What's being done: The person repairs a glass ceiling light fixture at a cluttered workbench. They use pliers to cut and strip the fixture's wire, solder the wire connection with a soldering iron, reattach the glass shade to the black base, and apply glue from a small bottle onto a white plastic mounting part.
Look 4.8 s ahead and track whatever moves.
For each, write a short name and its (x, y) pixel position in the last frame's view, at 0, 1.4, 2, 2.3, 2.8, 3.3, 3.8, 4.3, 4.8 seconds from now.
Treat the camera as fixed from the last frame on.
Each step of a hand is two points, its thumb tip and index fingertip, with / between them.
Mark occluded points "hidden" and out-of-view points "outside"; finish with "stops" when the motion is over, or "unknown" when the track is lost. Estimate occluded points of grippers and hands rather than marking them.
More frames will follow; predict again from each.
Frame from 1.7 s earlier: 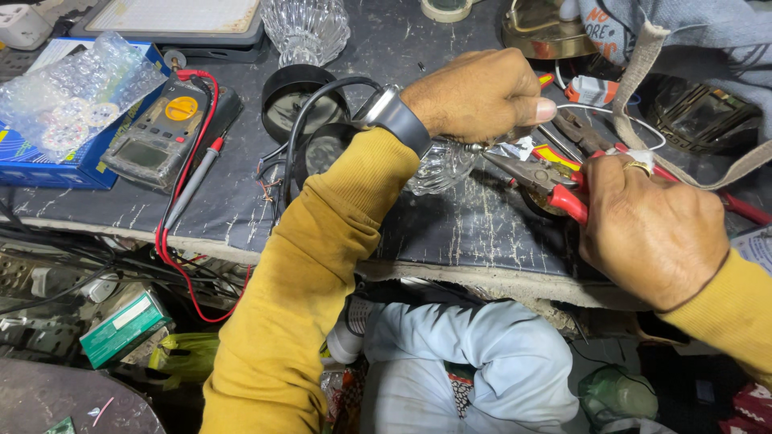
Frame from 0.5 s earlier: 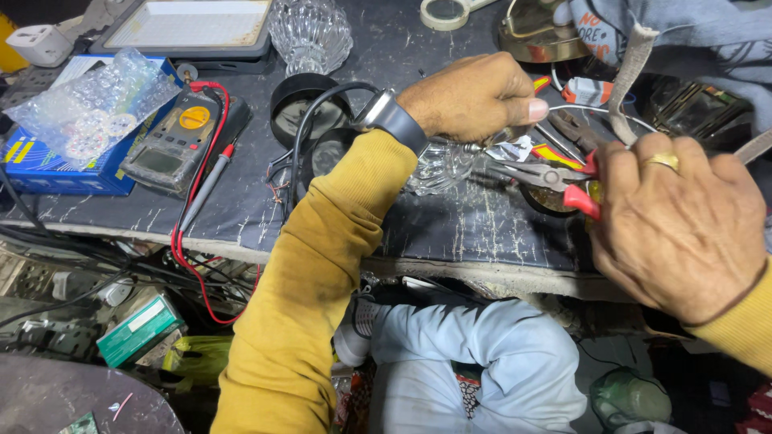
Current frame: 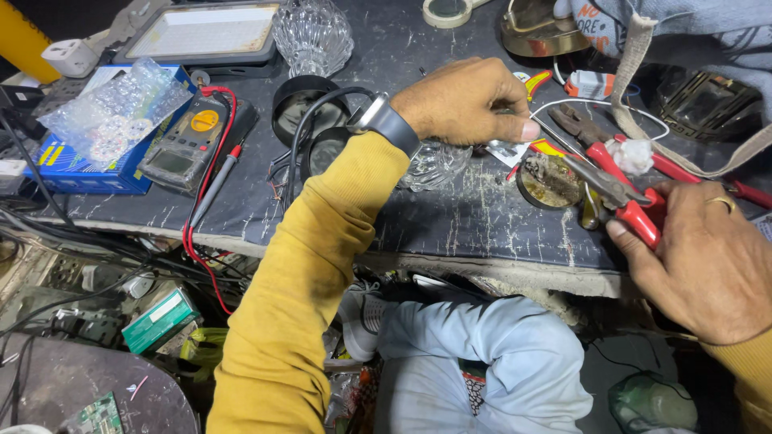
ribbed glass lamp shade: (434, 162) (435, 147) (436, 143) (438, 141) (445, 141) (432, 134) (424, 123) (424, 109) (401, 72)
black round lamp base: (326, 153) (326, 153) (326, 153) (326, 153) (326, 153) (326, 153) (326, 153) (326, 153) (356, 209)
black lamp cable: (299, 127) (299, 127) (299, 127) (299, 127) (299, 127) (299, 127) (299, 127) (321, 249) (380, 354)
left hand: (534, 134)/(519, 121) (448, 173)/(457, 136) (447, 170)/(455, 138) (456, 163)/(458, 139) (471, 162)/(466, 137) (375, 197)/(363, 125) (212, 156)/(211, 142) (308, 278)/(312, 257) (354, 390)/(363, 367)
right hand: (613, 232)/(666, 188) (484, 156)/(490, 122) (484, 163)/(487, 128) (486, 145)/(498, 104) (505, 169)/(502, 136) (486, 187)/(499, 111) (456, 175)/(479, 49) (443, 155)/(420, 54) (446, 83)/(363, 25)

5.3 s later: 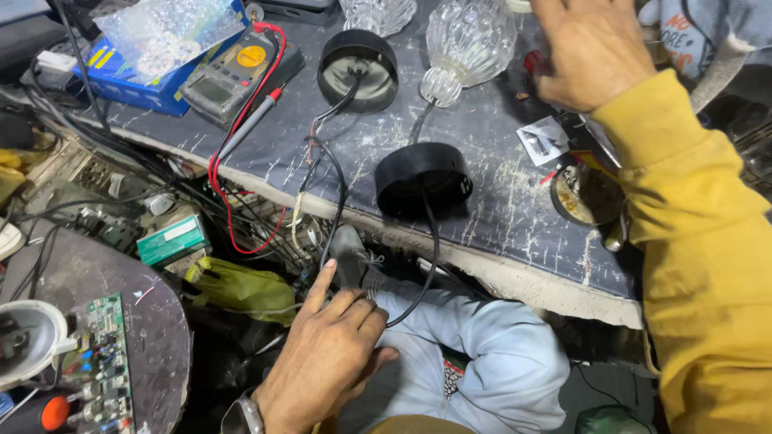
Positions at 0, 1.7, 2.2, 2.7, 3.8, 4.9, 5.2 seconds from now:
left hand: (385, 353)/(376, 324) (240, 276)/(229, 264) (158, 228)/(99, 219) (157, 222)/(90, 215) (161, 225)/(82, 217) (181, 222)/(87, 208) (185, 220)/(88, 208)

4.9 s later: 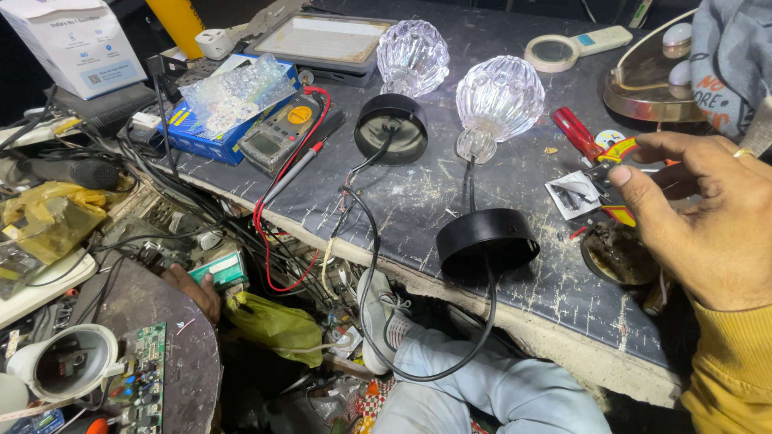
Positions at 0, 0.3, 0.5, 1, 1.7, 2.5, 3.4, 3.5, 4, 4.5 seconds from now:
small round white LED board: (610, 140) (610, 140) (610, 140) (610, 140) (610, 140) (610, 140) (610, 140) (610, 140) (610, 140) (627, 154)
left hand: (233, 257)/(159, 242) (237, 256)/(159, 242) (236, 255)/(163, 236) (230, 256)/(177, 232) (221, 261)/(168, 242) (220, 268)/(167, 250) (220, 274)/(186, 256) (219, 272)/(187, 253) (219, 273)/(191, 254) (296, 342)/(283, 324)
right hand: (616, 170)/(643, 136) (615, 170)/(640, 138) (617, 167)/(644, 138) (615, 170)/(642, 138) (621, 170)/(648, 143) (621, 166)/(654, 138) outside outside (663, 135)/(655, 122) (645, 141)/(633, 129)

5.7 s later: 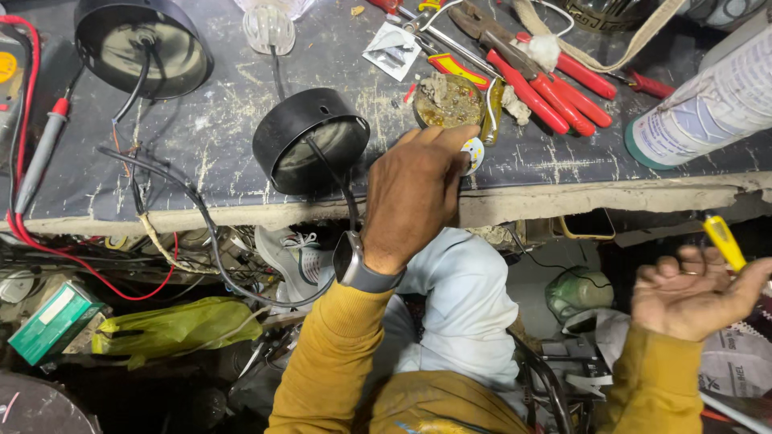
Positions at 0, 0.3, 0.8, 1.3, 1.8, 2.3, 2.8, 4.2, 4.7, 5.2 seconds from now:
yellow soldering iron: (724, 241) (755, 241) (637, 267) (605, 240) (608, 238) (638, 232) (628, 229) (589, 268) (604, 254) (595, 253)
left hand: (459, 164)/(474, 128) (465, 162)/(480, 128) (467, 152)/(474, 124) (471, 155)/(482, 128) (476, 157)/(486, 127) (472, 156)/(485, 126) stops
right hand: (770, 264)/(713, 251) outside/(760, 246) (619, 265)/(633, 250) (582, 230)/(593, 219) (578, 228)/(600, 218) (619, 223)/(620, 219) (598, 220)/(604, 219) (560, 244)/(574, 247) (585, 235)/(582, 232) (567, 241)/(579, 238)

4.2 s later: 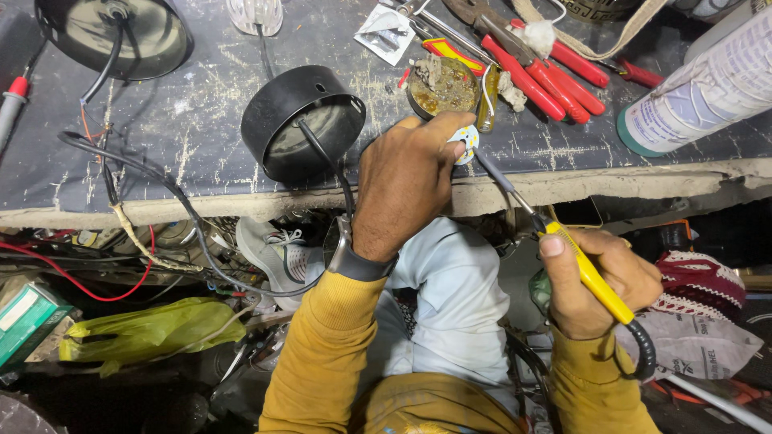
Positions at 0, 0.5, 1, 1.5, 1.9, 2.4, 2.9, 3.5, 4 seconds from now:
yellow soldering iron: (577, 258) (590, 245) (582, 244) (600, 234) (618, 233) (619, 232) (620, 238) (612, 235) (633, 216)
right hand: (548, 235)/(561, 238) (572, 226)/(569, 223) (555, 232)/(566, 229) (576, 222)/(570, 225) (601, 220)/(586, 229) (602, 217)/(592, 219) (584, 227)/(605, 212) (579, 226)/(600, 211) (600, 212)/(612, 200)

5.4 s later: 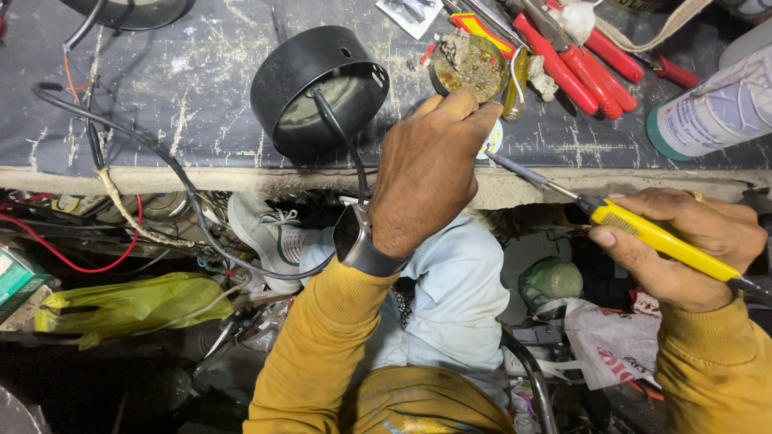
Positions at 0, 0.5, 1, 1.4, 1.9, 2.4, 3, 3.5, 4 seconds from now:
small round white LED board: (492, 139) (493, 137) (491, 134) (480, 147) (494, 136) (481, 136) (483, 141) (563, 165) (559, 149)
yellow soldering iron: (639, 229) (599, 268) (708, 293) outside (699, 234) (734, 240) stops
left hand: (460, 147)/(496, 105) (475, 140)/(502, 112) (478, 134)/(504, 103) (461, 173)/(492, 123) (433, 177)/(513, 103) (455, 171)/(489, 80) (465, 148)/(482, 83) (463, 185)/(489, 143) (281, 335)/(263, 316)
right hand: (605, 230)/(627, 204) (568, 245)/(588, 225) (655, 275)/(684, 256) outside (672, 212)/(658, 217) (462, 171)/(498, 100) (468, 168)/(493, 112) (545, 176)/(582, 128) (566, 157)/(575, 118)

